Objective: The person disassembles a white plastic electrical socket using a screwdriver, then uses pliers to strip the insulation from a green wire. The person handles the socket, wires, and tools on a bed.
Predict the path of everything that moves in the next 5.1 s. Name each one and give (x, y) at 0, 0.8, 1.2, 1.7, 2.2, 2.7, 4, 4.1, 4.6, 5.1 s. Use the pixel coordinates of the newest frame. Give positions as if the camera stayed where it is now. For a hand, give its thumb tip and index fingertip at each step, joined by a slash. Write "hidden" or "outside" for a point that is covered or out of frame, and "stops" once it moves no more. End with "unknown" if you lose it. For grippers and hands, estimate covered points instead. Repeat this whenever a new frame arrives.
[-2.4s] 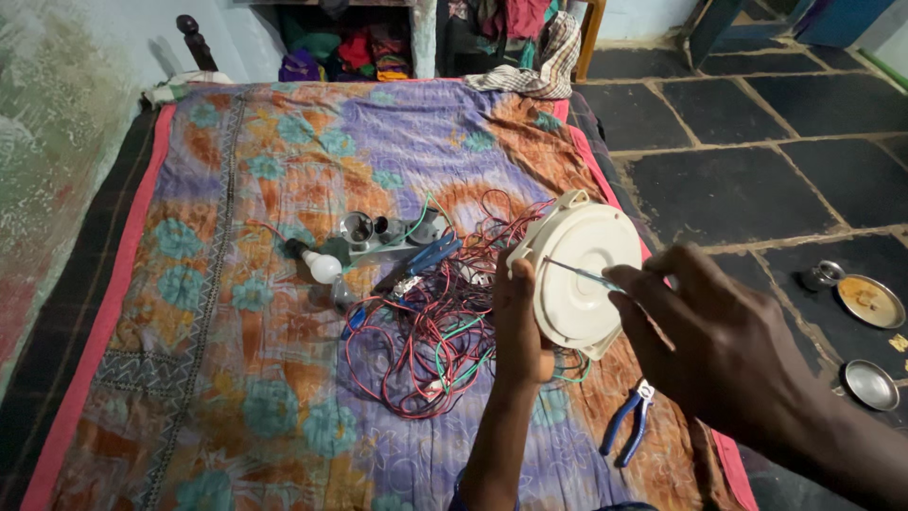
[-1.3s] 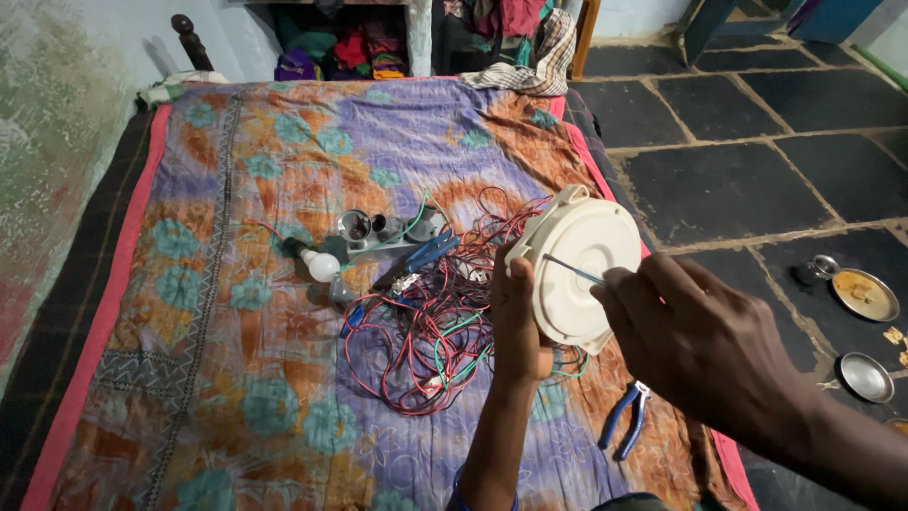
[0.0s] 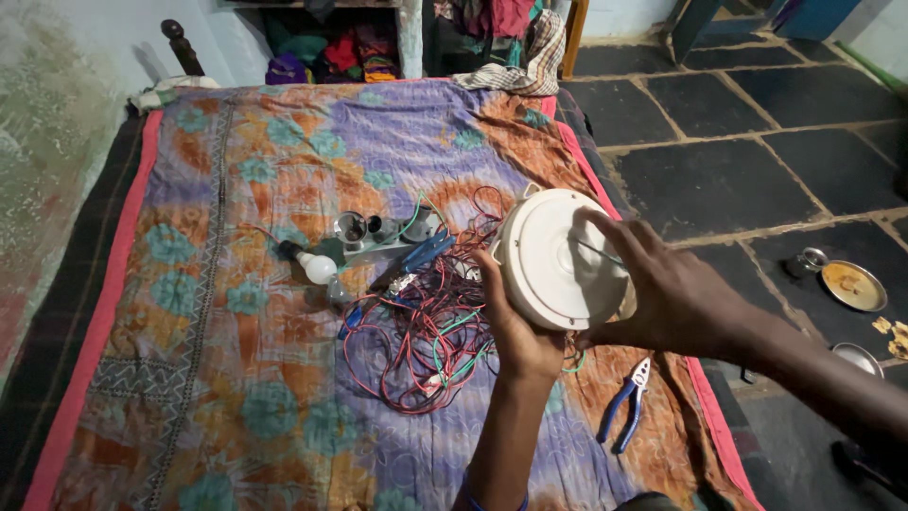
round white extension socket reel with blue face: (560, 260) (542, 254) (549, 250) (549, 252) (541, 252) (535, 252) (532, 253) (532, 253) (534, 255) (510, 243)
thin tester screwdriver: (613, 258) (614, 285) (609, 326) (595, 332) (589, 338) (573, 336) (639, 279) (638, 280) (619, 276) (694, 180)
left hand: (472, 261)/(521, 227) (485, 263)/(513, 237) (499, 264)/(518, 235) (505, 273)/(517, 237) (525, 282)/(493, 220) (524, 275)/(488, 216) (478, 271)/(490, 229) (479, 270)/(493, 232) (502, 284)/(499, 238) (455, 250)/(472, 225)
right hand: (584, 345)/(586, 209) (644, 305)/(620, 284) (634, 347)/(595, 315) (619, 352)/(588, 319) (621, 354)/(600, 348) (614, 366)/(597, 334) (645, 290)/(635, 276) (642, 287)/(635, 271) (649, 288)/(639, 297) (674, 194)/(674, 185)

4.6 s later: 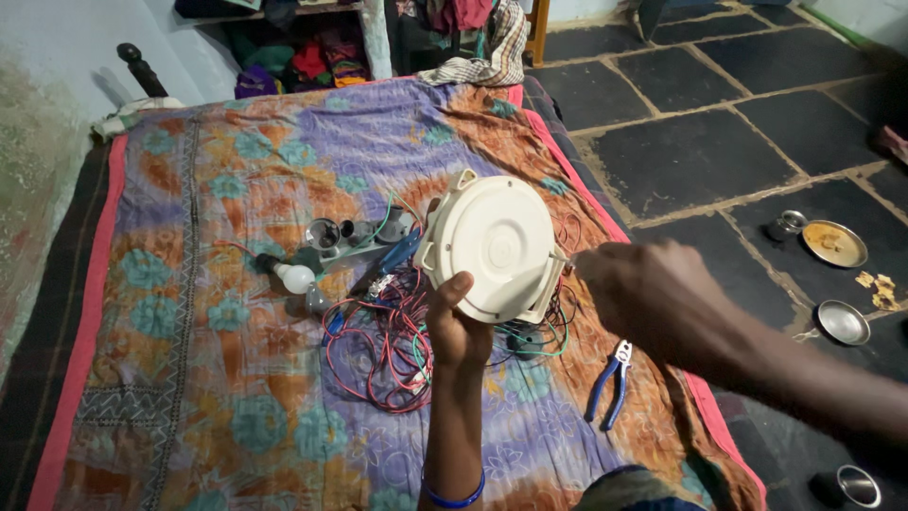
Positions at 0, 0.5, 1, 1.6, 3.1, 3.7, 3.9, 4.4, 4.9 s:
round white extension socket reel with blue face: (492, 250) (469, 239) (553, 228) (620, 241) (581, 238) (576, 238) (581, 224) (509, 226) (524, 234)
thin tester screwdriver: (575, 263) (636, 162) (659, 173) (684, 184) (641, 169) (632, 177) (627, 169) (573, 194) (579, 275)
left hand: (461, 282)/(458, 236) (412, 252)/(431, 225) (610, 264)/(536, 202) (594, 231)/(540, 191) (552, 226)/(520, 198) (546, 228)/(512, 199) (552, 230)/(492, 189) (484, 256)/(498, 233) (472, 263)/(492, 237)
right hand: (604, 272)/(596, 281) (616, 178)/(618, 168) (556, 251)/(569, 179) (678, 235)/(664, 225) (624, 235)/(633, 221) (608, 238)/(626, 213) (602, 240)/(620, 197) (543, 216)/(559, 181) (601, 298)/(587, 275)

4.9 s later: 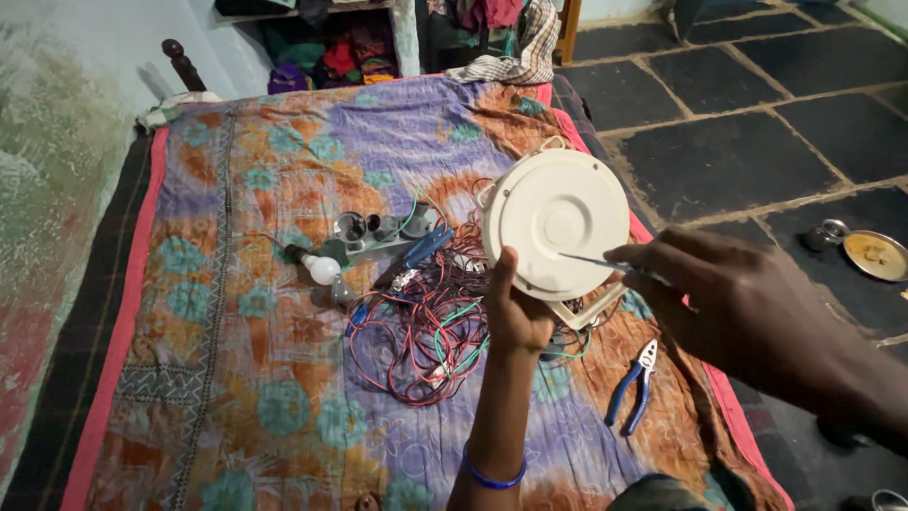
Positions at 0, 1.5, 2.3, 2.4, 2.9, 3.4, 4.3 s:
round white extension socket reel with blue face: (558, 227) (593, 240) (596, 242) (596, 242) (579, 241) (567, 240) (533, 219)
thin tester screwdriver: (617, 267) (618, 240) (621, 244) (620, 243) (622, 240) (615, 241) (596, 238)
left hand: (505, 253)/(524, 229) (546, 282)/(545, 226) (559, 289)/(554, 230) (560, 289)/(555, 231) (563, 285)/(542, 207) (558, 280)/(541, 213) (546, 236)/(503, 187)
right hand: (639, 291)/(626, 267) (655, 282)/(639, 237) (663, 280)/(632, 243) (662, 284)/(627, 245) (651, 273)/(646, 247) (648, 271)/(630, 246) (595, 244)/(607, 240)

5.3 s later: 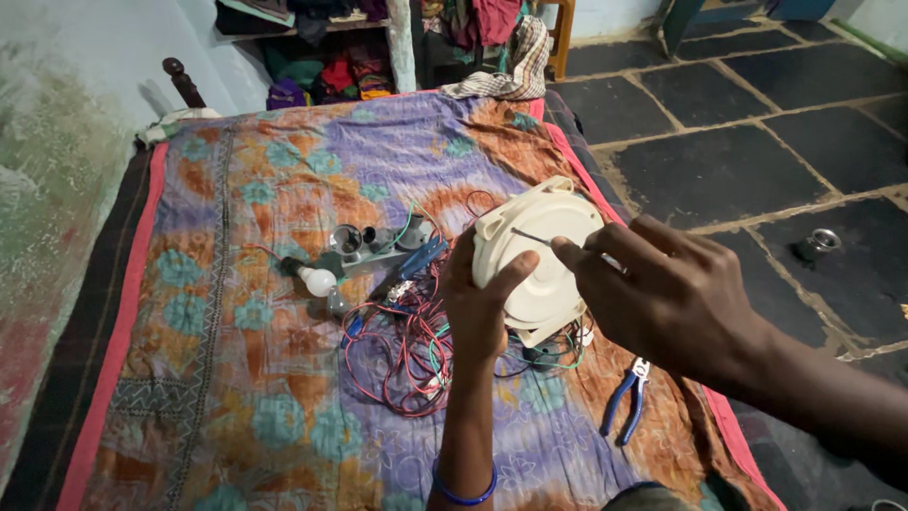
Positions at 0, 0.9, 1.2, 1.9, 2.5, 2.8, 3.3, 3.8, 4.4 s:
round white extension socket reel with blue face: (539, 260) (537, 257) (514, 237) (527, 246) (520, 242) (536, 260) (542, 268) (542, 268) (522, 247)
thin tester screwdriver: (567, 250) (554, 254) (568, 243) (576, 248) (582, 247) (596, 242) (571, 246) (563, 252) (572, 245)
left hand: (530, 257)/(504, 219) (533, 258)/(507, 219) (526, 251)/(485, 209) (538, 255)/(501, 206) (531, 250)/(495, 208) (529, 254)/(506, 221) (537, 262)/(515, 225) (536, 263)/(515, 226) (533, 254)/(495, 212)
right hand: (590, 269)/(556, 243) (573, 297)/(558, 265) (578, 253)/(575, 236) (591, 262)/(595, 257) (576, 256)/(584, 233) (617, 256)/(606, 245) (591, 266)/(569, 238) (581, 284)/(560, 247) (579, 251)/(582, 243)

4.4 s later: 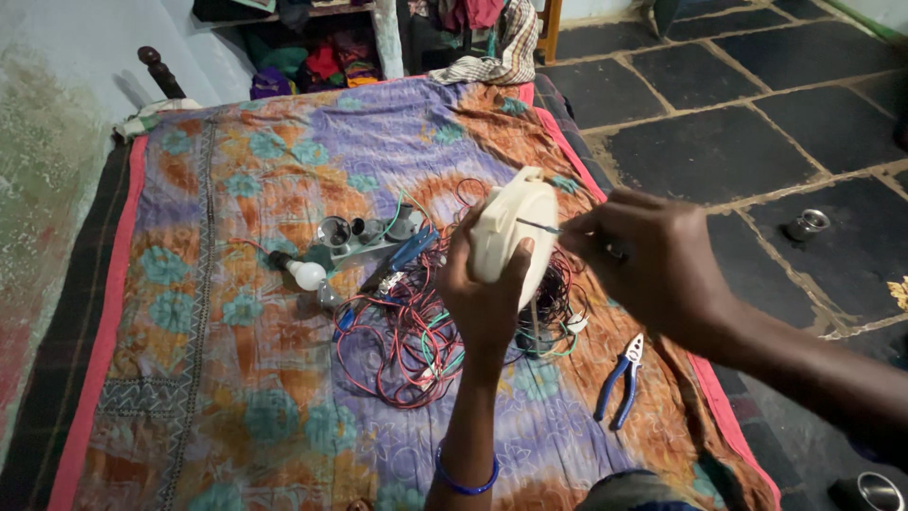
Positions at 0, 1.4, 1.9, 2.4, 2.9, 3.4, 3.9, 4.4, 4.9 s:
round white extension socket reel with blue face: (514, 237) (546, 269) (538, 264) (524, 238) (549, 261) (549, 268) (553, 271) (548, 271) (540, 255)
left hand: (525, 244)/(485, 202) (536, 259)/(519, 222) (538, 256)/(517, 228) (537, 247)/(504, 210) (537, 252)/(521, 220) (541, 258)/(525, 228) (545, 261)/(529, 225) (548, 260)/(528, 226) (546, 250)/(524, 227)
right hand: (572, 240)/(575, 232) (574, 271)/(566, 246) (588, 276)/(563, 243) (588, 237)/(579, 236) (595, 251)/(585, 244) (592, 268)/(571, 246) (595, 271)/(573, 250) (588, 279)/(568, 250) (581, 251)/(576, 239)

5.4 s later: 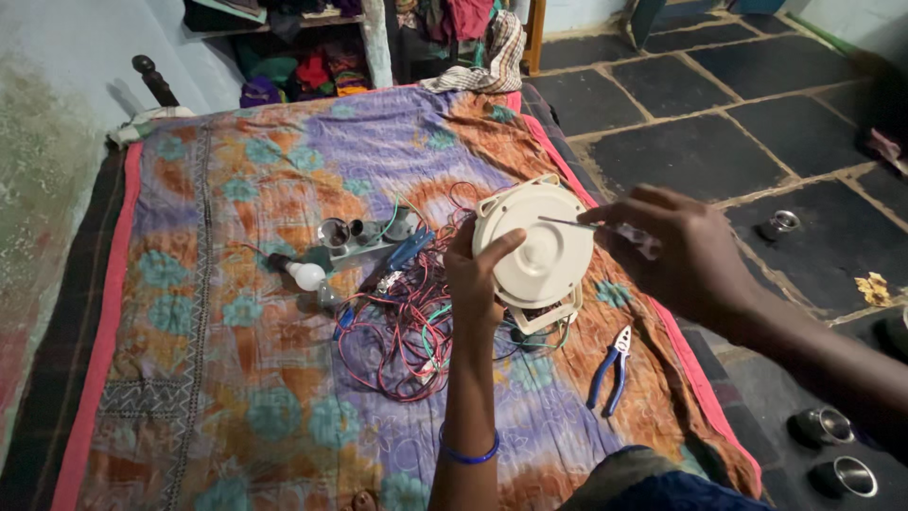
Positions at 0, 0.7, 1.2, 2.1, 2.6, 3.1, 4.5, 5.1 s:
round white extension socket reel with blue face: (535, 247) (536, 257) (533, 258) (527, 246) (503, 124) (368, 98) (251, 362) (257, 367)
thin tester screwdriver: (596, 227) (564, 230) (552, 234) (565, 220) (602, 95) (545, 244) (488, 248) (531, 323)
left hand: (519, 235)/(503, 208) (529, 246)/(510, 216) (533, 249)/(514, 220) (535, 238)/(501, 211) (488, 105)/(467, 78) (287, 56)/(272, 49) (247, 370)/(241, 366) (359, 290)/(354, 288)
right hand: (602, 236)/(585, 220) (576, 257)/(554, 227) (563, 261)/(561, 239) (569, 221)/(572, 221) (600, 122)/(588, 113) (535, 267)/(548, 275) (458, 262)/(454, 255) (521, 347)/(516, 351)

